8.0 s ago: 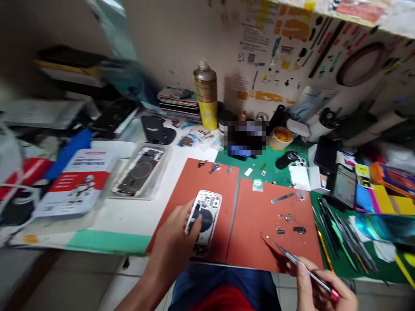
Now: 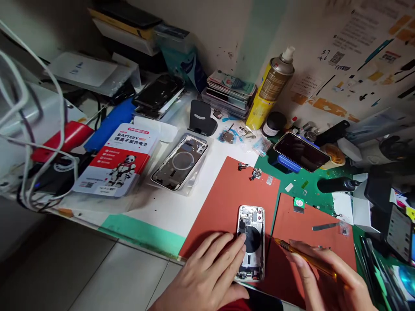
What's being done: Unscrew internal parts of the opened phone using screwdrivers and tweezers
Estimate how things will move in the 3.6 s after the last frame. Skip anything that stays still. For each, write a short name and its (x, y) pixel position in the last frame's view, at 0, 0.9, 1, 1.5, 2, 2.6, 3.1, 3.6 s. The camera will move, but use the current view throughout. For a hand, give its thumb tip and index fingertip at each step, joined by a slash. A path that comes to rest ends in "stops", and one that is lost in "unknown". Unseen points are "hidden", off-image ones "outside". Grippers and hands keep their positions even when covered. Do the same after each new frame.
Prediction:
gold screwdriver: (310, 260) (264, 222) (264, 222) (258, 222) (253, 219) (255, 219) stops
left hand: (247, 289)/(247, 252) (247, 288)/(242, 254) (247, 287)/(242, 253) (246, 284)/(239, 258) stops
right hand: (295, 260)/(312, 247) (263, 223)/(266, 214) (262, 224)/(265, 213) (255, 234)/(247, 220) (252, 230)/(244, 221) (253, 226)/(245, 218) stops

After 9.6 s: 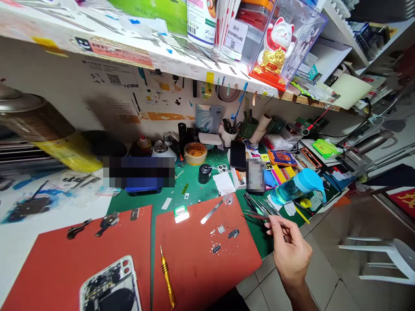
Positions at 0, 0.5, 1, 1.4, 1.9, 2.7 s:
metal tweezers: (262, 218) (258, 214) (155, 262) (106, 269) (113, 265) (90, 266)
right hand: (273, 223)/(274, 219) (249, 215)/(250, 213) (129, 283)/(159, 260) (70, 289)/(113, 271) (80, 281)/(122, 266) (50, 286)/(100, 265)

